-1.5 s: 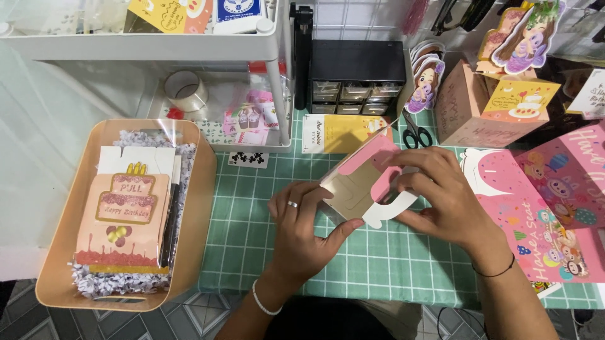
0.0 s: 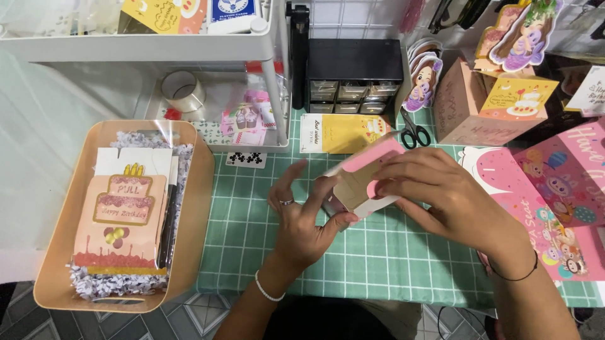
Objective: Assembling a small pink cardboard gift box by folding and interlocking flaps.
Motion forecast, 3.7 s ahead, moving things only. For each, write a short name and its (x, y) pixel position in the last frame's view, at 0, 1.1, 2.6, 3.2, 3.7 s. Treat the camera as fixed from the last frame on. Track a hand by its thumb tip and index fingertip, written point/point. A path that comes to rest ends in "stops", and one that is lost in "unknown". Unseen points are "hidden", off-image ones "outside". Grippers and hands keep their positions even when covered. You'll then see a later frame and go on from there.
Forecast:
left hand: (359, 219)/(336, 180) (353, 214)/(334, 177) (362, 204)/(342, 188) (348, 194)/(333, 187) (344, 187)/(347, 172)
right hand: (392, 199)/(375, 193) (384, 210)/(380, 195) (385, 210)/(381, 191) (385, 208)/(383, 193) (386, 199)/(382, 182)

